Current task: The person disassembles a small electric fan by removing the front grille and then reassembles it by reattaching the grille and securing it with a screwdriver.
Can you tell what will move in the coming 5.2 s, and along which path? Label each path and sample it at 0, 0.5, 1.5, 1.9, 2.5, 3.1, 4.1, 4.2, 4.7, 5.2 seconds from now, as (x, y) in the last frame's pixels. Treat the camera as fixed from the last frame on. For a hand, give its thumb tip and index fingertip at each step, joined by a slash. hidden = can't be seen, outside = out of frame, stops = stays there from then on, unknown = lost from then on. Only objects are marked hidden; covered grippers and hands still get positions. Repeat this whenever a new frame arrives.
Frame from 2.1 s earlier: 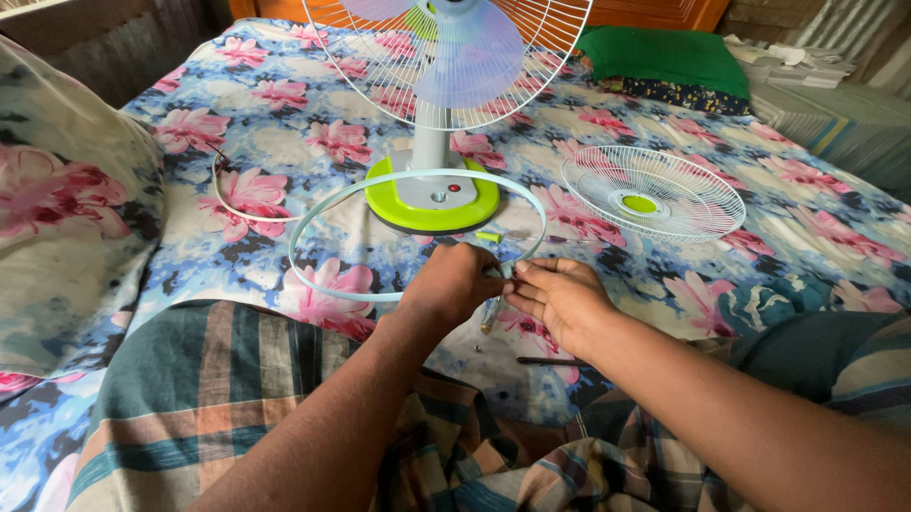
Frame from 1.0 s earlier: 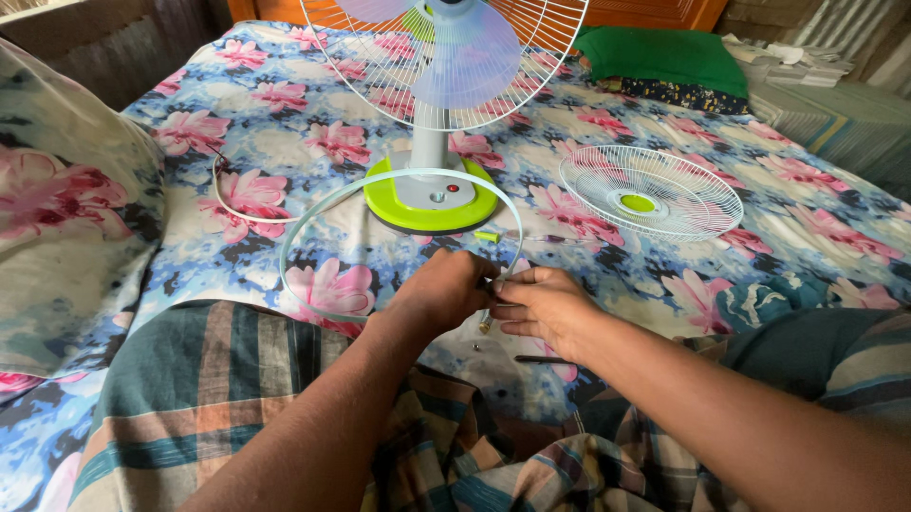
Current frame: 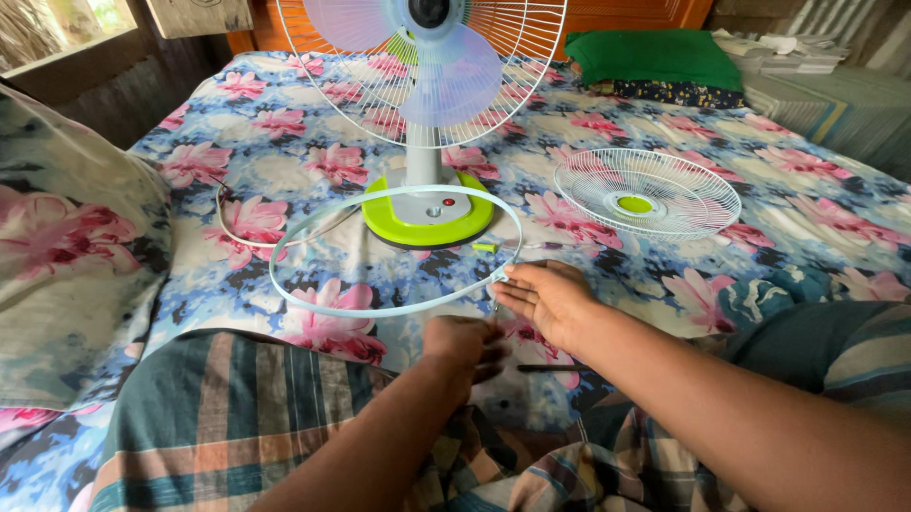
pale blue plastic fan rim ring: (396, 250) (401, 226) (405, 230) (398, 226) (396, 218) (391, 205) (379, 194) (375, 193) (385, 259) (382, 257)
left hand: (494, 322)/(497, 327) (467, 295)/(477, 297) (471, 294)/(478, 300) (472, 293)/(476, 301) (480, 298)/(469, 298) (480, 300)/(464, 293) (462, 280)/(471, 288) (458, 272)/(471, 283) (475, 268)/(491, 301) (480, 294)/(481, 276)
right hand: (513, 268)/(511, 270) (491, 278)/(499, 276) (490, 283)/(497, 282) (491, 282)/(499, 283) (495, 281)/(502, 282) (497, 277)/(504, 277) (498, 275)/(503, 276) (500, 272)/(504, 272) (505, 260)/(506, 262) (500, 263)/(503, 264)

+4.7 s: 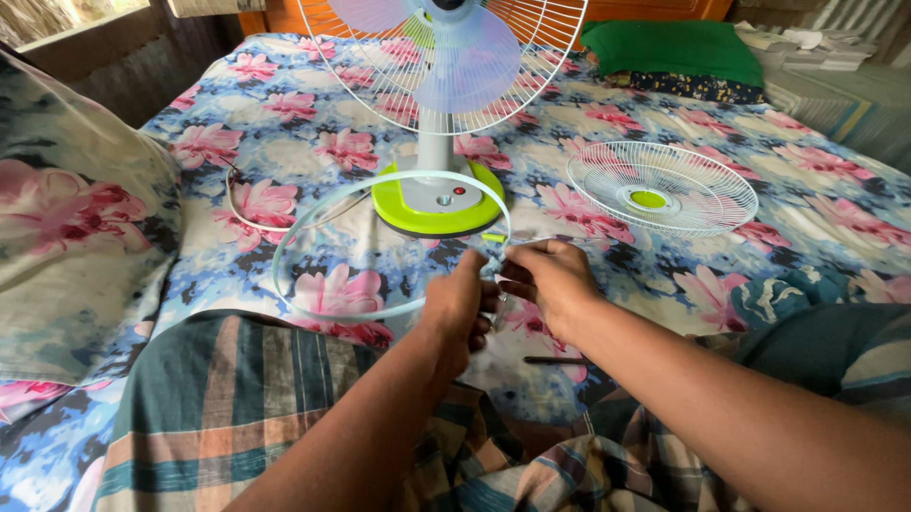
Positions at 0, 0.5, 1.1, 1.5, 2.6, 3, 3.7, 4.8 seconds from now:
pale blue plastic fan rim ring: (391, 245) (388, 243) (385, 241) (387, 244) (384, 257) (366, 247) (375, 248) (407, 234)
clear-handled tester screwdriver: (501, 303) (501, 303) (501, 303) (501, 303) (501, 303) (501, 303) hidden (553, 226)
left hand: (482, 256)/(497, 290) (487, 282)/(489, 265) (483, 273)/(477, 262) (474, 274)/(479, 274) (467, 245)/(466, 239) (467, 271)/(468, 272) (469, 259)/(458, 281) (477, 264)/(468, 279)
right hand: (512, 249)/(514, 251) (508, 251)/(511, 253) (503, 250)/(506, 252) (499, 251)/(486, 239) (498, 246)/(498, 232) (506, 255)/(496, 243) (543, 274)/(548, 277) (595, 214)/(573, 210)

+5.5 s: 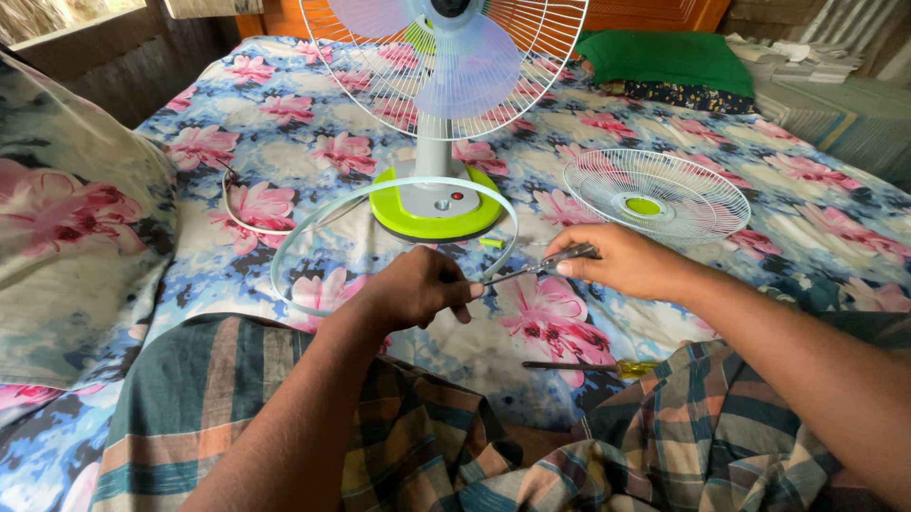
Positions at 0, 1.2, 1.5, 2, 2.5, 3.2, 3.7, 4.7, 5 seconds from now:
pale blue plastic fan rim ring: (394, 247) (428, 226) (436, 234) (435, 236) (423, 242) (415, 243) stops
clear-handled tester screwdriver: (544, 265) (565, 224) (560, 230) (546, 262) (539, 277) stops
left hand: (480, 289)/(460, 310) (489, 264)/(498, 283) (493, 274)/(491, 298) (492, 292)/(485, 309) (485, 304)/(472, 322) stops
right hand: (561, 271)/(551, 260) (588, 230)/(573, 212) (588, 233)/(571, 219) (574, 242)/(571, 242) (563, 255)/(578, 280) (565, 272)/(565, 286) (567, 272)/(558, 273) (561, 269)/(555, 273) (560, 268)/(570, 287)

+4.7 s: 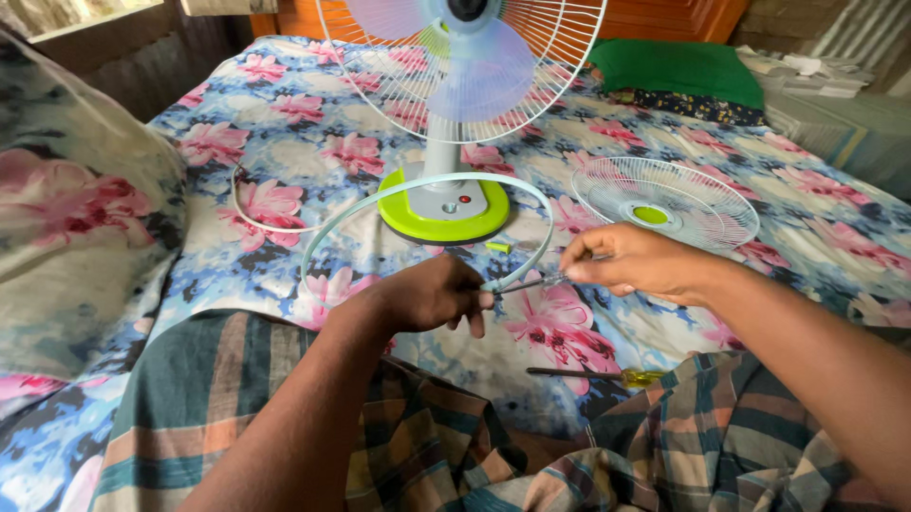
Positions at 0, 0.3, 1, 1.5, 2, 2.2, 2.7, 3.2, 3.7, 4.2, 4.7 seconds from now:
clear-handled tester screwdriver: (549, 280) (550, 284) (553, 282) (550, 282) (549, 289) (548, 291) (546, 288) (544, 291) (540, 292) (538, 294) (540, 300)
left hand: (492, 301)/(479, 322) (490, 305)/(474, 324) (487, 306)/(480, 323) (488, 308)/(481, 325) (487, 313)/(480, 329) (486, 313)/(475, 330) (488, 313)/(479, 331) (486, 313)/(475, 331) (482, 313)/(473, 330) (478, 309)/(468, 326) (479, 317)/(476, 329)
right hand: (570, 274)/(562, 278) (568, 273)/(578, 292) (570, 284)/(558, 272) (571, 275)/(557, 265) (567, 270)/(558, 283) (563, 268)/(568, 291) (560, 263)/(565, 290) (553, 265)/(581, 290) (554, 281)/(563, 296) (557, 293)/(554, 298) (551, 290)/(558, 301)

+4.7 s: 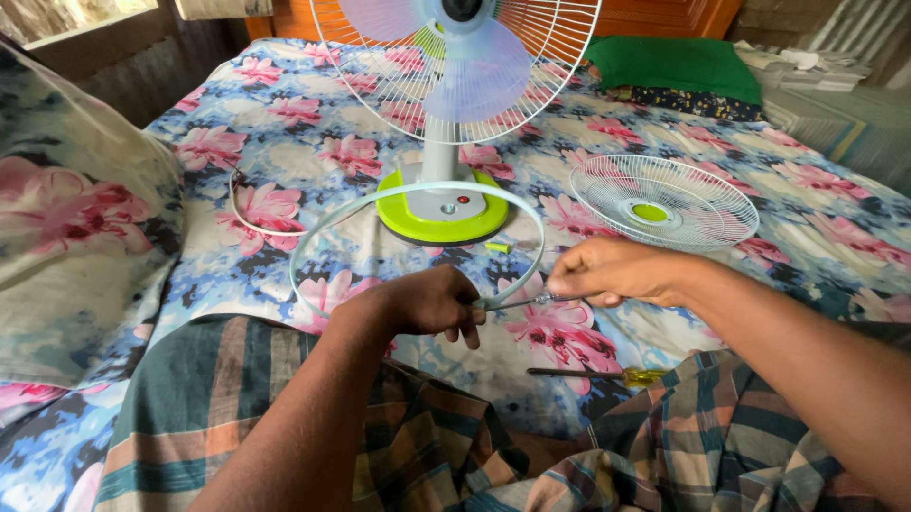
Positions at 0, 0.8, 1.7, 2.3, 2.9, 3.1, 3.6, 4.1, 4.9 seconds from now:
pale blue plastic fan rim ring: (417, 252) (419, 251) (464, 156) outside outside outside outside outside outside
clear-handled tester screwdriver: (541, 299) (545, 298) (569, 349) (569, 349) (569, 349) (569, 349) (569, 349) (549, 329) outside
left hand: (480, 317)/(477, 329) (487, 313)/(475, 331) (452, 45)/(437, 31) outside outside outside outside outside outside
right hand: (552, 290)/(559, 300) (550, 270)/(565, 302) (564, 56)/(560, 44) outside outside outside outside (581, 324)/(574, 303) outside

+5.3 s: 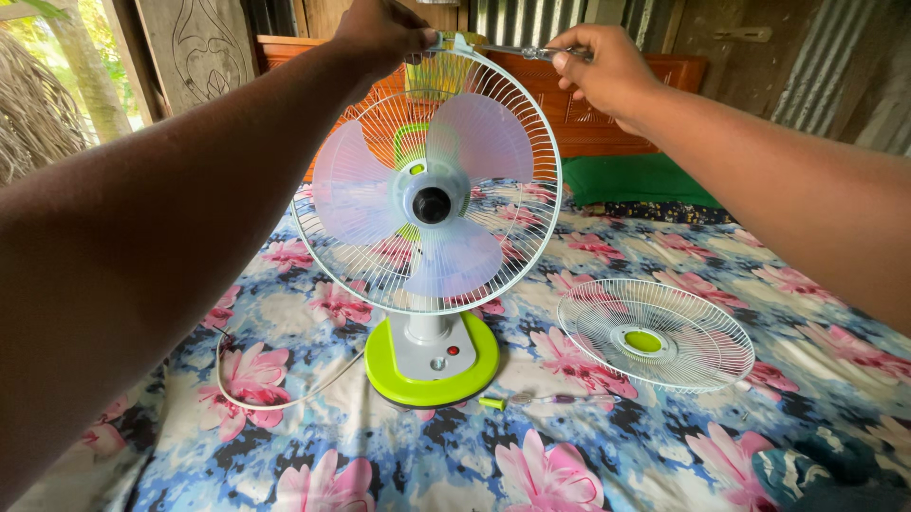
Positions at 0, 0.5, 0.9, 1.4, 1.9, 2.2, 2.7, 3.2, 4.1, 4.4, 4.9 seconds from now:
clear-handled tester screwdriver: (531, 53) (519, 45) (513, 47) (508, 45) stops
left hand: (435, 36)/(429, 40) (431, 39)/(429, 38) (436, 50)/(426, 45) (420, 44)/(419, 64) (421, 54)/(424, 38) (418, 53)/(410, 45) (412, 55)/(413, 37) (415, 55)/(419, 38) (416, 52)/(410, 44) stops
right hand: (560, 61)/(552, 52) (548, 51)/(539, 42) (532, 50)/(528, 49) (524, 48)/(523, 45) stops

